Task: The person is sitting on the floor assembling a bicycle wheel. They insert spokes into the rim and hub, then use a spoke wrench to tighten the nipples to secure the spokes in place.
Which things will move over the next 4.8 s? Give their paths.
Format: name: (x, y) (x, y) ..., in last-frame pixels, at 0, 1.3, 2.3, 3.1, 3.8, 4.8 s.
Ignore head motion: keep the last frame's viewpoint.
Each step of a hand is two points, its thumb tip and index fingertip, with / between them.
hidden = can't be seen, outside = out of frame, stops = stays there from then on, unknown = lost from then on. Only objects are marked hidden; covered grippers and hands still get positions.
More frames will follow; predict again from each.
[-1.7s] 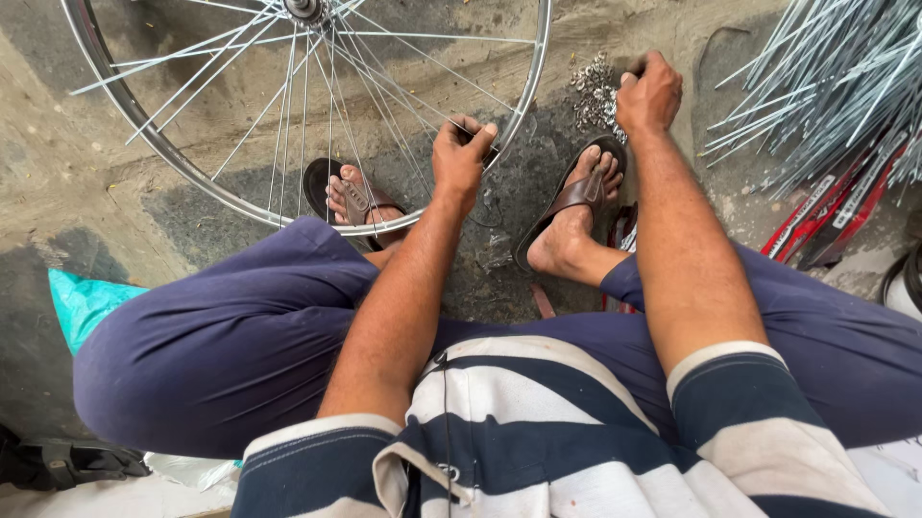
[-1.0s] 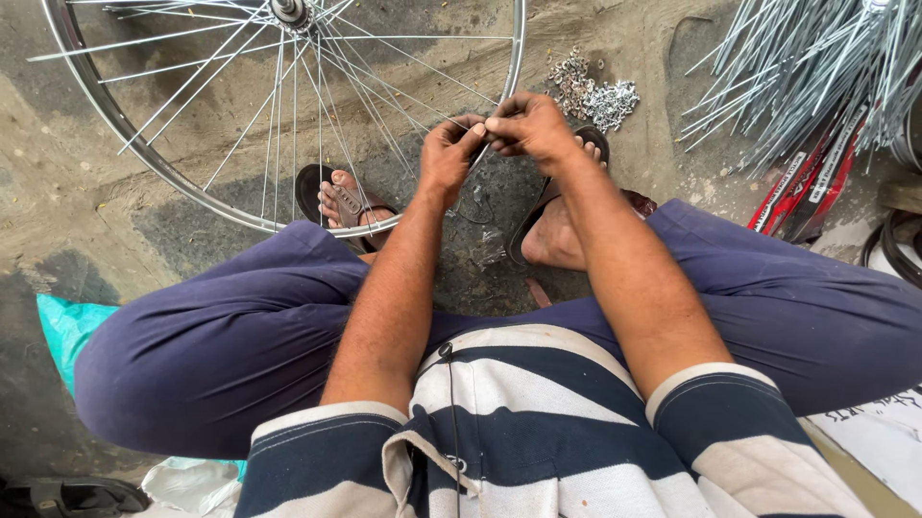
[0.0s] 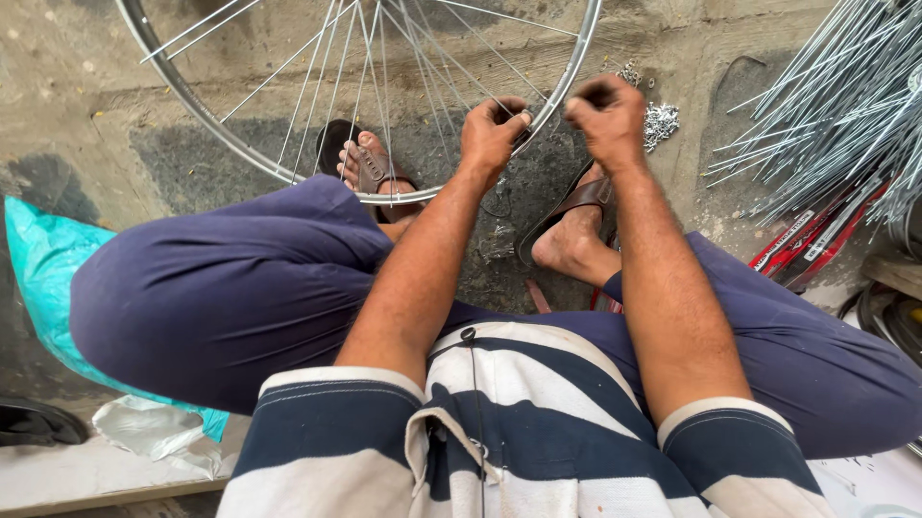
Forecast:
silver spoked bicycle wheel: (363, 36) (374, 55) (365, 19) outside outside outside
small metal spoke nipple: (566, 111) (536, 137) hidden hidden hidden hidden
left hand: (527, 118)/(522, 107) (517, 105)/(507, 106) (535, 121)/(539, 106) (534, 108)/(545, 103) (538, 108)/(538, 105) (540, 118)/(539, 118)
right hand: (574, 103)/(581, 101) (537, 137)/(555, 122) (540, 134)/(536, 127) (627, 133)/(631, 124) (655, 124)/(660, 110) (660, 107)/(672, 100)

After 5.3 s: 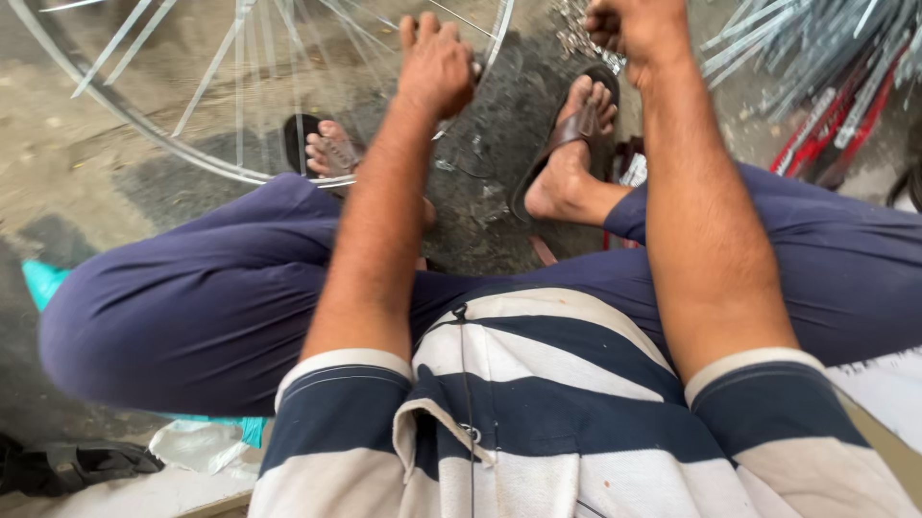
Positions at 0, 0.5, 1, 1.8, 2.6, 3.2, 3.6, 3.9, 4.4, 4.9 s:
silver spoked bicycle wheel: (267, 36) (310, 43) (326, 37) (311, 26) outside outside outside outside outside outside
left hand: (469, 64)/(465, 64) (416, 84)/(401, 77) (463, 71)/(449, 65) (461, 65)/(449, 63) (477, 76)/(457, 60) (485, 82)/(466, 65) (489, 88)/(470, 69) (484, 77)/(460, 68) (482, 92)/(483, 101) (477, 91)/(476, 96)
right hand: outside/(602, 3) (486, 89)/(484, 81) (486, 106)/(490, 91) (480, 94)/(494, 84) (481, 95)/(482, 89) (561, 38)/(565, 28) (552, 22)/(557, 24) (605, 17)/(606, 5) (640, 9)/(635, 4) outside

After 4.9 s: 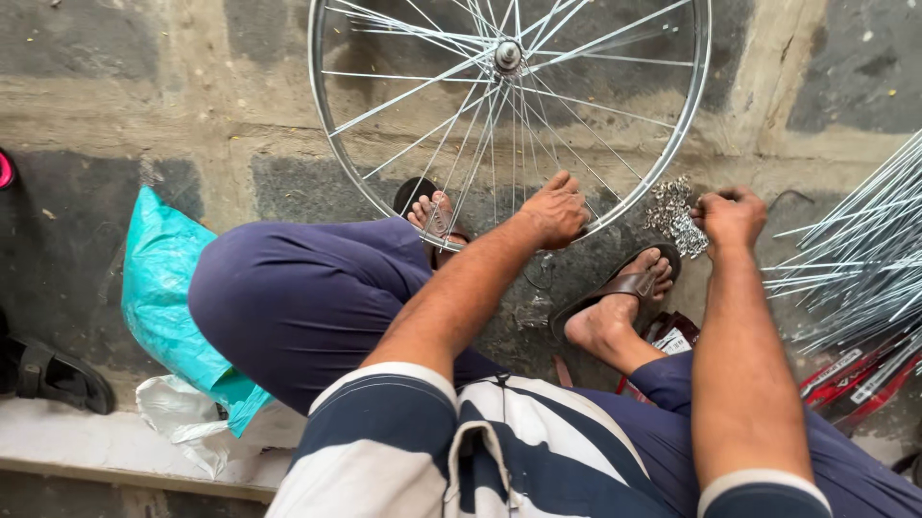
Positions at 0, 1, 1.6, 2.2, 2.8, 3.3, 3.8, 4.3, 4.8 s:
silver spoked bicycle wheel: (507, 75) (511, 79) (507, 81) (499, 93) (497, 90) (500, 97) (475, 103) (473, 103) (484, 92)
small metal spoke nipple: hidden hidden (527, 260) hidden hidden hidden (593, 220) (591, 214) hidden
left hand: (575, 223)/(571, 226) (514, 156)/(512, 143) (460, 71)/(468, 64) (439, 98)/(445, 101) (467, 111)/(445, 130) (571, 188)/(553, 181) (584, 193)/(570, 185) (579, 191)/(568, 184) (602, 196)/(609, 180)
right hand: (706, 193)/(709, 193) (524, 236)/(521, 228) (528, 260)/(525, 252) (577, 221)/(576, 210) (569, 223)/(569, 214) (540, 265)/(537, 249) (591, 222)/(607, 217) (592, 213)/(607, 210) (600, 212)/(599, 208)

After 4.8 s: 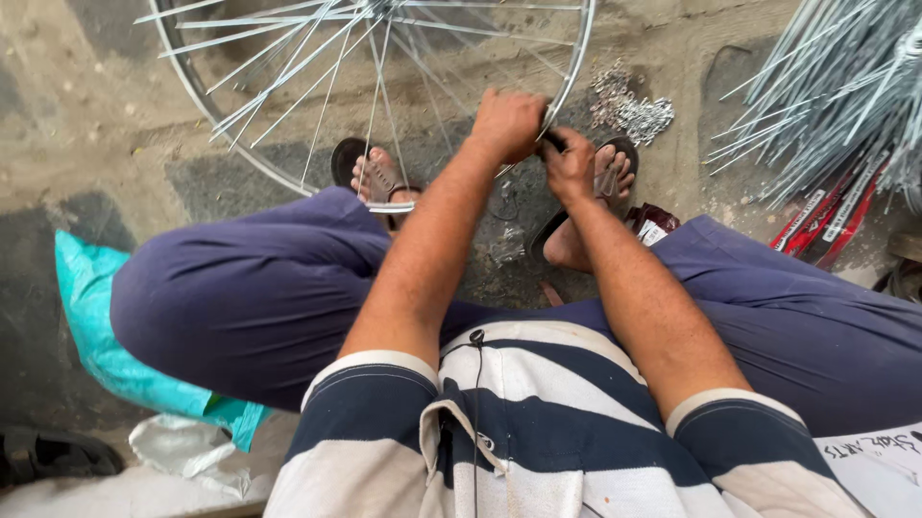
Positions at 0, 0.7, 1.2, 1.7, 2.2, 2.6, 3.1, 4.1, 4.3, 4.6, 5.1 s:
silver spoked bicycle wheel: (377, 43) (376, 13) outside outside outside outside outside (386, 80) stops
small metal spoke nipple: hidden hidden hidden hidden hidden hidden (664, 95) (584, 78) (579, 81) (573, 93) (593, 85)
left hand: (537, 121)/(540, 101) (530, 116)/(536, 105) (541, 119)/(547, 108) (533, 118)/(541, 113) (540, 119)/(546, 114) (531, 119)/(542, 113) (536, 121)/(540, 114) (568, 76)/(566, 52) (570, 94)/(571, 74) (572, 105)/(565, 90) (570, 93)/(568, 94)
right hand: (542, 139)/(540, 134) (586, 132)/(590, 119) (609, 122)/(613, 116) (599, 119)/(603, 116) (602, 119)/(607, 113) (614, 115)/(625, 103) (671, 100)/(672, 93) (603, 60)/(595, 62) (593, 75)/(585, 75) (586, 88)/(575, 91) (600, 91)/(595, 88)

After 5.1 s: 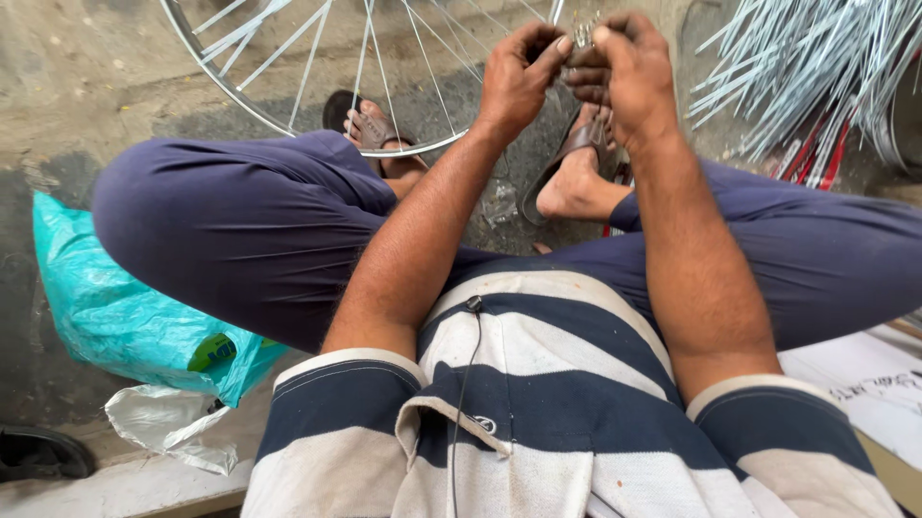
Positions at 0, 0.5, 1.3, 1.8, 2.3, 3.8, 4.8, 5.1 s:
silver spoked bicycle wheel: (363, 29) (363, 29) (352, 8) (359, 5) outside outside outside outside
small metal spoke nipple: (592, 32) (561, 64) (528, 112) hidden hidden (520, 115) hidden hidden
left hand: (567, 42)/(565, 45) (560, 59)/(564, 59) (503, 88)/(470, 82) (502, 72)/(467, 67) (498, 84)/(485, 91) (518, 94)/(496, 78) (541, 98)/(521, 75) (539, 100)/(518, 77)
right hand: (599, 38)/(595, 35) (568, 64)/(571, 57) (531, 114)/(526, 102) (514, 153)/(505, 141) (508, 156)/(499, 143) (519, 115)/(530, 103) (602, 59)/(611, 69) (610, 63)/(617, 63)

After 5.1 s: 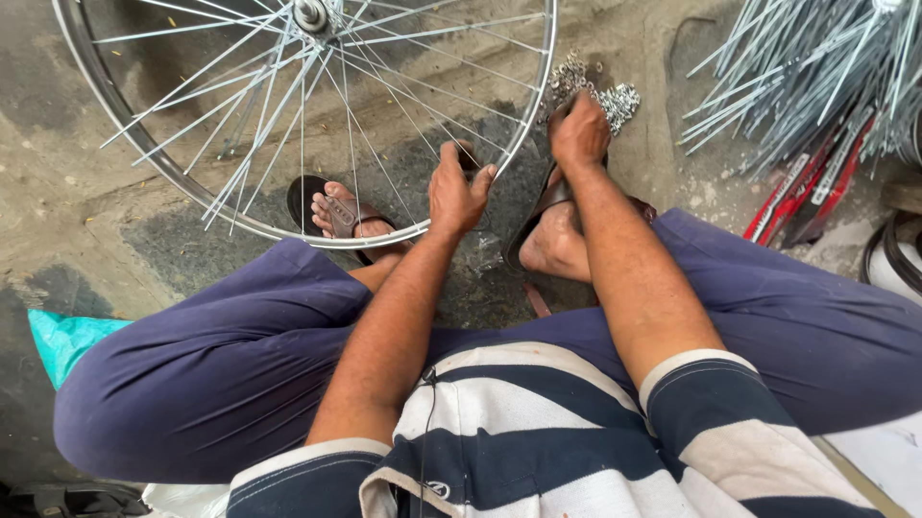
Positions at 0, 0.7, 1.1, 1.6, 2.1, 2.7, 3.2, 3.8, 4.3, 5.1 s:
silver spoked bicycle wheel: (308, 58) (300, 55) (299, 57) (303, 60) (309, 67) (304, 65) (310, 86) (321, 95) (342, 45) (334, 35)
small metal spoke nipple: hidden (643, 97) (641, 99) (623, 88) hidden hidden hidden hidden (505, 152) (481, 181)
left hand: (490, 169)/(465, 150) (485, 168)/(460, 149) (486, 168)/(466, 148) (487, 166)/(464, 150) (488, 167)/(465, 151) (485, 170)/(465, 153) (484, 171)/(464, 149) (437, 126)/(416, 110) (305, 97)/(313, 89) (372, 85)/(364, 83)
right hand: (565, 106)/(572, 106) (650, 94)/(655, 86) (649, 95)/(650, 87) (628, 95)/(635, 83) (561, 118)/(564, 118) (666, 101)/(660, 89) (648, 105)/(642, 109) (651, 71)/(654, 72) (509, 148)/(508, 138) (483, 180)/(478, 172)

